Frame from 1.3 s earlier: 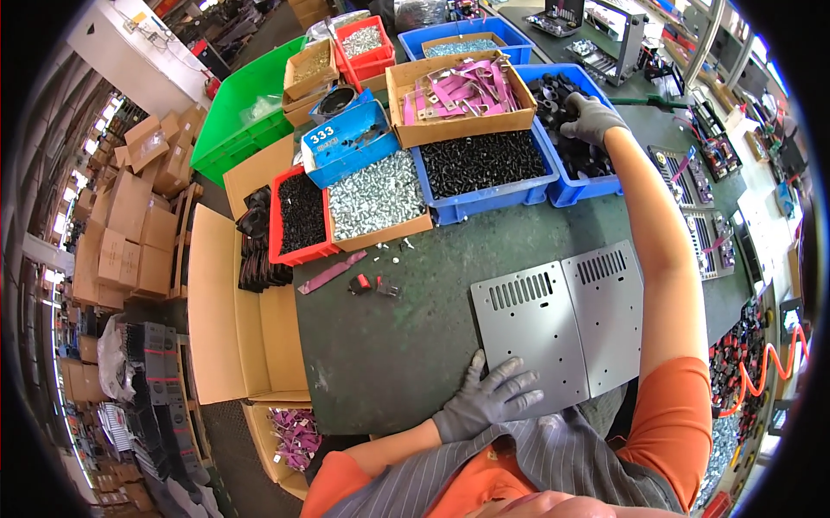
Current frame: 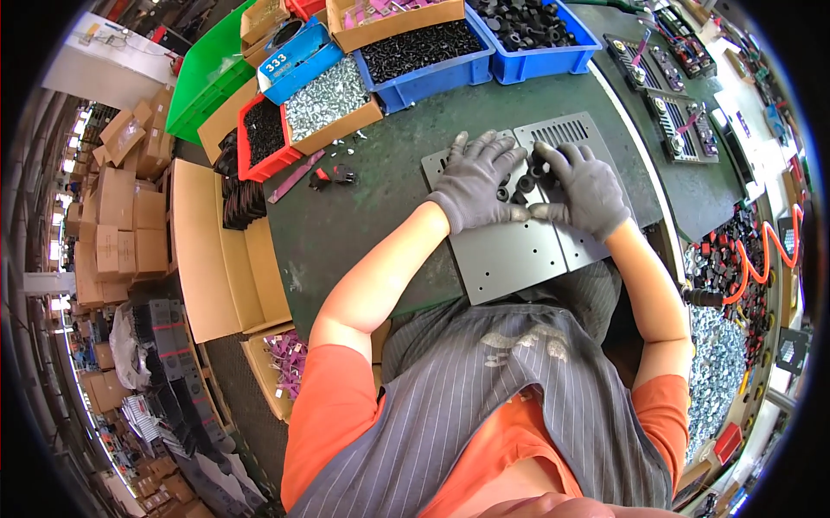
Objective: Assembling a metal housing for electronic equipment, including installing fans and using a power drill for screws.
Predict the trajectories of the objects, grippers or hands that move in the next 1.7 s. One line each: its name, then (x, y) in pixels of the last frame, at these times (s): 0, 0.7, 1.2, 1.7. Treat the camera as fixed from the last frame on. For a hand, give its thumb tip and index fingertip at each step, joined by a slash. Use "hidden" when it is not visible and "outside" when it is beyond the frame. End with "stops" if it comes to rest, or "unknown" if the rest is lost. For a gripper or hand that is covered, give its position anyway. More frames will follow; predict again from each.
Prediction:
handful of black rubber feet: (524, 183) (544, 183) (534, 187) (534, 187)
left hand: (528, 213)/(519, 144) (515, 209)/(512, 176) (433, 206)/(434, 179) (335, 108)/(324, 93)
right hand: (538, 211)/(545, 143) (591, 200)/(593, 178) (549, 29)/outside (620, 205)/(592, 195)

